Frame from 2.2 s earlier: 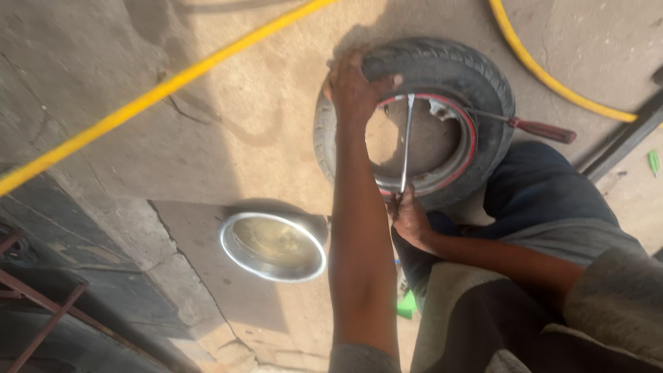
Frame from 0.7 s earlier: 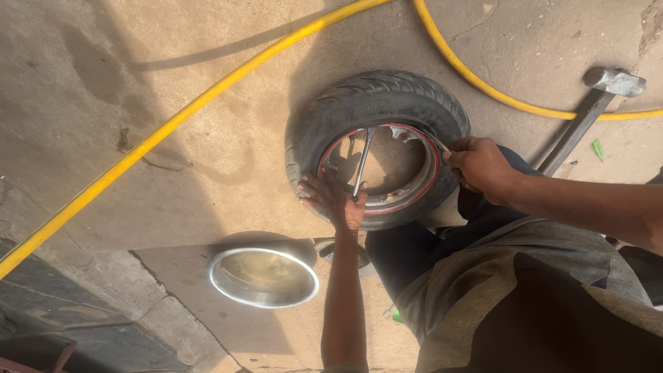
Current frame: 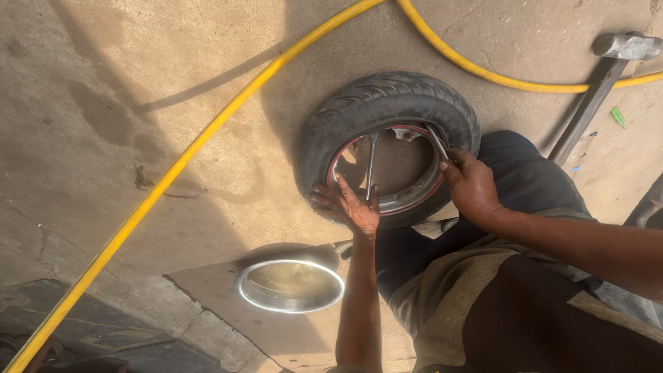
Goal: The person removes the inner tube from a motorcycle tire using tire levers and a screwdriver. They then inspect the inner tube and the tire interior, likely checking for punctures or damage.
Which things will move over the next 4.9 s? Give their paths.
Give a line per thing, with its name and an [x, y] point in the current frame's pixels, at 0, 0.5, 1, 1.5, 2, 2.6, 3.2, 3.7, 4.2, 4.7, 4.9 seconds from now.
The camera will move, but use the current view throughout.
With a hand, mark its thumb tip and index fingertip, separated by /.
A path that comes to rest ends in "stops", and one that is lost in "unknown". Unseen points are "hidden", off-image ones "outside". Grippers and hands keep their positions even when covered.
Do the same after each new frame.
black tire on red-edged rim: [386, 150] [391, 150] [383, 152] [373, 157] [376, 161] [387, 156] [387, 153] [373, 139] [361, 119] [372, 135] [372, 135]
red-handled screwdriver: [449, 161] [401, 166] [438, 175] [481, 177] [486, 145] [456, 177] [435, 180] [392, 162] [437, 160] [473, 173] [476, 149]
long brown-handled screwdriver: [370, 178] [364, 182] [355, 181] [345, 184] [350, 187] [365, 179] [360, 173] [347, 166] [330, 137] [430, 175] [365, 199]
left hand: [376, 187]/[335, 176] [367, 187]/[329, 174] [362, 197]/[314, 186] [362, 189]/[306, 193] [359, 204]/[328, 188] [367, 199]/[340, 182] [363, 196]/[335, 176] [343, 181]/[312, 171] [333, 173]/[322, 163] [444, 173]/[444, 170] [380, 203]/[383, 205]
right hand: [443, 164]/[447, 153] [383, 169]/[397, 147] [437, 192]/[439, 183] [481, 179]/[481, 187] [486, 146]/[470, 149] [455, 185]/[455, 190] [424, 189]/[432, 176] [379, 169]/[374, 175] [439, 171]/[443, 158] [454, 188]/[453, 181] [456, 163]/[455, 159]

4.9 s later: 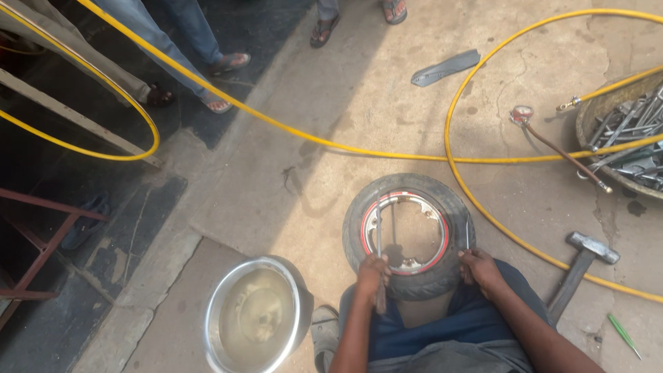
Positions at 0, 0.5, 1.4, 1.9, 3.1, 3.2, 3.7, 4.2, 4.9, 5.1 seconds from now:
black tire on red-edged rim: [408, 236] [408, 236] [404, 235] [404, 237] [407, 231] [408, 232] [409, 238] [406, 244] [413, 262] [417, 235]
red-handled screwdriver: [468, 246] [496, 243] [440, 178] [474, 250] [454, 260] [446, 273] [401, 269] [484, 265] [456, 215] [454, 208]
long brown-handled screwdriver: [379, 252] [318, 255] [323, 265] [321, 277] stops
left hand: [388, 250]/[389, 259] [324, 257]/[311, 254] [356, 278]/[341, 282] [431, 221]/[430, 199] [432, 236]/[431, 213] [436, 236]/[432, 214] [429, 232]/[422, 210] [420, 212]/[410, 199] [363, 295]/[355, 304] [390, 242]/[362, 226]
right hand: [451, 244]/[453, 249] [486, 239]/[484, 245] [431, 173]/[436, 178] [476, 246]/[473, 257] [450, 259]/[445, 265] [441, 272]/[438, 279] [387, 260]/[388, 266] [473, 266]/[480, 271] [447, 218]/[457, 223] [450, 212]/[454, 211]

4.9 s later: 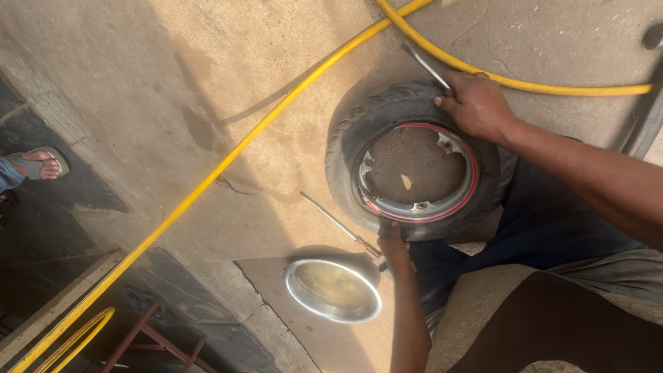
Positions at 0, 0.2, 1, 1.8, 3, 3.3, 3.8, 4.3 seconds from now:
red-handled screwdriver: [441, 82] [437, 87] [460, 139] [449, 157] [459, 153] [465, 144] [476, 126] [425, 109]
left hand: [394, 222]/[388, 217] [388, 186]/[345, 190] [422, 128]/[394, 96] [430, 126]/[400, 89] [357, 181]/[320, 167] [418, 222]/[410, 226] [352, 122]/[331, 117] [363, 98]/[359, 111]
right hand: [433, 100]/[448, 91] [437, 105]/[439, 87] [463, 141]/[470, 148] [437, 166]/[438, 165] [457, 168]/[466, 163] [390, 161]/[392, 158] [489, 142]/[492, 129] [431, 108]/[441, 109]

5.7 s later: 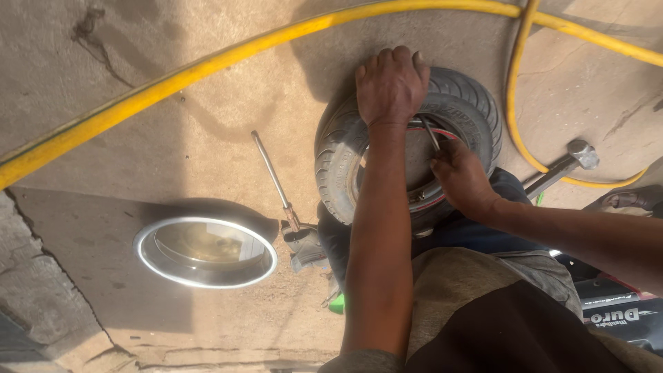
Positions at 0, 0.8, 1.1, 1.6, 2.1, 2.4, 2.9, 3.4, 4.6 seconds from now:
black tire on red-edged rim: [408, 151] [413, 154] [405, 158] [405, 160] [403, 158] [406, 159] [393, 150] [381, 118] [419, 155]
red-handled screwdriver: [436, 145] [376, 155] [443, 142] [468, 170] [458, 168] [431, 174] [379, 164] [526, 154] [540, 166]
left hand: [417, 56]/[404, 65] [381, 56]/[370, 62] [371, 51]/[361, 54] [434, 129]/[442, 76] [434, 134]/[437, 86] [429, 138]/[439, 78] [401, 117]/[435, 64] [443, 134]/[406, 119] [416, 157]/[406, 132]
right hand: [432, 161]/[433, 152] [358, 173]/[364, 159] [459, 159]/[455, 149] [466, 173]/[454, 178] [450, 167]/[442, 157] [418, 173]/[413, 159] [357, 165]/[353, 167] [501, 149]/[508, 144] [470, 157]/[443, 147]

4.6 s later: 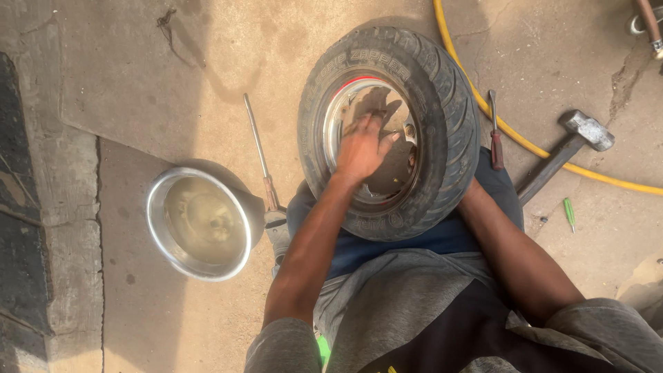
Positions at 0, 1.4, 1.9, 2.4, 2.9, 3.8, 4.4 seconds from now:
black tire on red-edged rim: [388, 134] [399, 86] [377, 139] [368, 149] stops
left hand: [388, 139]/[378, 118] [322, 93]/[324, 77] [338, 102]/[367, 104] [334, 106]/[330, 111] [320, 96]/[315, 90] [318, 111]/[313, 110] [319, 110]/[314, 105]
right hand: [434, 127]/[409, 124] [424, 77]/[405, 93] [424, 106]/[375, 103] [410, 122]/[363, 113] [413, 136]/[345, 119] [408, 150]/[341, 139] [413, 153]/[339, 145]

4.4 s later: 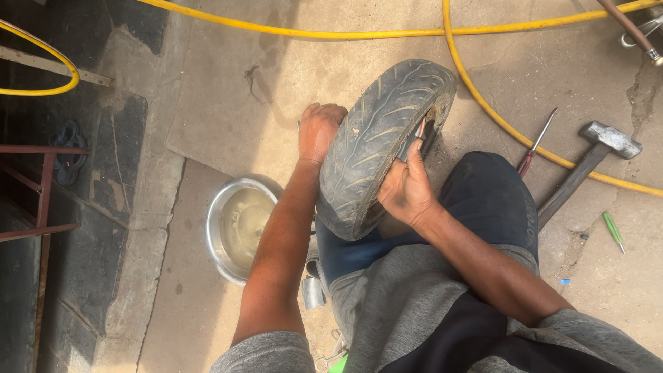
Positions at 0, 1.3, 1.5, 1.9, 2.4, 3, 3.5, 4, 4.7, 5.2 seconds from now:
black tire on red-edged rim: [386, 149] [382, 154] [381, 154] [381, 153] [379, 151] [378, 147] [366, 152] [369, 140] [353, 167] [380, 150]
black rubber inner tube: hidden hidden hidden hidden hidden hidden hidden hidden [370, 174] [401, 160]
left hand: [351, 119]/[348, 118] [351, 107]/[345, 74] [348, 107]/[343, 73] [348, 108]/[341, 73] [348, 110]/[342, 75] [347, 110]/[343, 83] [331, 124]/[331, 107] [336, 118]/[334, 105] [284, 126]/[292, 127] [346, 139]/[346, 127]
right hand: [421, 139]/[366, 146] [411, 124]/[356, 134] [406, 119]/[355, 129] [404, 128]/[364, 131] [411, 117]/[353, 127] [368, 129]/[350, 126] [350, 143]/[330, 146] [352, 150]/[337, 157] [403, 151]/[357, 181] [399, 121]/[377, 128]

